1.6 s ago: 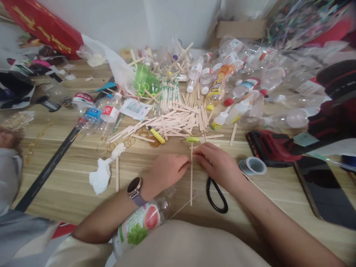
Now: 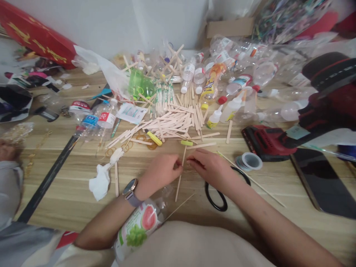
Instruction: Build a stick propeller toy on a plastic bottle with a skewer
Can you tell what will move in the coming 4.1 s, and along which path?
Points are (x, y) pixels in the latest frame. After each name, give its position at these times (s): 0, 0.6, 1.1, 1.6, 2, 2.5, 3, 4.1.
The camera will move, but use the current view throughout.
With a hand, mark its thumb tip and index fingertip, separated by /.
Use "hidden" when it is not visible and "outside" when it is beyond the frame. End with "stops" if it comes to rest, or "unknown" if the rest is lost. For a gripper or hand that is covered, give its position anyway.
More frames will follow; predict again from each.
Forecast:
right hand: (189, 161)/(185, 164) (187, 169)/(184, 170) (184, 169)/(182, 170) (185, 168)/(184, 170) (186, 168)/(186, 171) (187, 168)/(182, 169) (186, 167)/(184, 171) (185, 169)/(185, 172)

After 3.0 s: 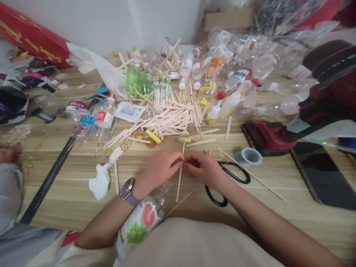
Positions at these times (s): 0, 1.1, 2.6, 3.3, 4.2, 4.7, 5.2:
right hand: (185, 164)/(184, 168) (185, 166)/(184, 169) (190, 164)/(194, 168) (189, 166)/(189, 170) (187, 166)/(185, 171) stops

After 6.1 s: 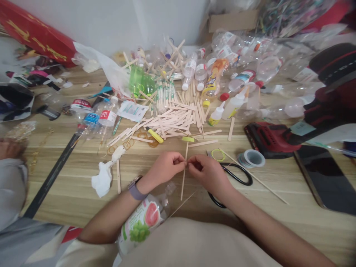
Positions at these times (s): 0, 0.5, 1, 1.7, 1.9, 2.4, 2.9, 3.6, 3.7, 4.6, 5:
wooden skewer with yellow-green cap and stick propeller: (185, 167) (187, 168) (187, 167) (189, 165) (189, 168) (189, 171) (190, 173) (195, 173) (195, 173) (198, 174) (194, 170)
left hand: (185, 164)/(185, 168) (185, 162)/(184, 167) (185, 161)/(184, 166) (182, 157)/(185, 161) (181, 159)/(187, 163) (182, 160)/(187, 167) (182, 163)/(187, 168) (188, 163)/(191, 165) (189, 162)/(191, 166) (190, 160)/(192, 166) (188, 159)/(190, 165)
right hand: (190, 165)/(188, 168) (192, 161)/(191, 164) (192, 161)/(192, 164) (198, 161)/(201, 166) (194, 157)/(198, 163) (193, 156)/(195, 161) (194, 158)/(196, 163) (197, 156)/(199, 162) (197, 155)/(198, 162) (196, 154)/(197, 161) (198, 151)/(200, 158)

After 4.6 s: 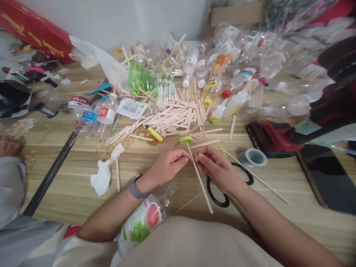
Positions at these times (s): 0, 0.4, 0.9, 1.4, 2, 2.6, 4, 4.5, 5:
wooden skewer with yellow-green cap and stick propeller: (198, 174) (195, 169) (193, 171) (188, 173) (187, 172) (186, 173) (181, 174) (182, 175) (189, 173)
left hand: (190, 159)/(192, 166) (188, 158)/(190, 164) (189, 156)/(187, 162) (192, 158)/(186, 167) (187, 154)/(182, 163) (190, 163)/(189, 170) (187, 160)/(183, 171) (188, 160)/(180, 171) (188, 162)/(187, 161)
right hand: (197, 153)/(198, 160) (199, 150)/(201, 157) (197, 160)/(198, 165) (190, 159)/(188, 163) (193, 160)/(194, 166) (191, 162)/(191, 167) (188, 161)/(187, 166) (190, 164)/(186, 170) (193, 163)/(192, 168)

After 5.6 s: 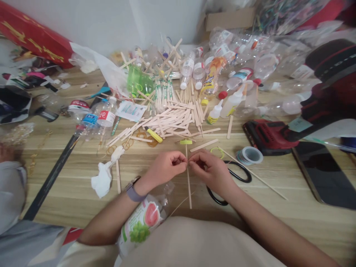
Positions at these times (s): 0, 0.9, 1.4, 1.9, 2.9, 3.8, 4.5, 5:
wooden skewer with yellow-green cap and stick propeller: (188, 173) (191, 175) (197, 169) (192, 177) (194, 183) (188, 179) stops
left hand: (186, 165)/(186, 168) (189, 161)/(186, 167) (185, 158)/(182, 162) (194, 160)/(185, 167) (195, 168)/(191, 174) (190, 162)/(188, 169) (190, 163)/(188, 170) (190, 160)/(185, 168)
right hand: (192, 163)/(190, 167) (194, 171)/(196, 173) (200, 160)/(201, 166) (196, 168)/(197, 175) (193, 160)/(201, 168) (192, 164)/(193, 167) (194, 164)/(193, 168) (195, 164)/(194, 167)

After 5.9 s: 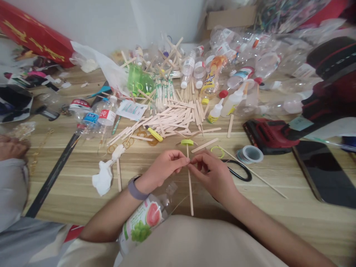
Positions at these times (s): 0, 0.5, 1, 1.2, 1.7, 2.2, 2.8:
left hand: (192, 158)/(185, 167) (190, 156)/(181, 166) (189, 158)/(185, 166) (194, 160)/(188, 166) (195, 164)/(194, 169) (195, 164)/(193, 169) (192, 161)/(189, 166)
right hand: (190, 164)/(192, 166) (195, 159)/(194, 162) (198, 164)/(201, 171) (197, 166)/(199, 172) (196, 165)/(199, 174) (194, 158)/(200, 169) (195, 161)/(195, 165)

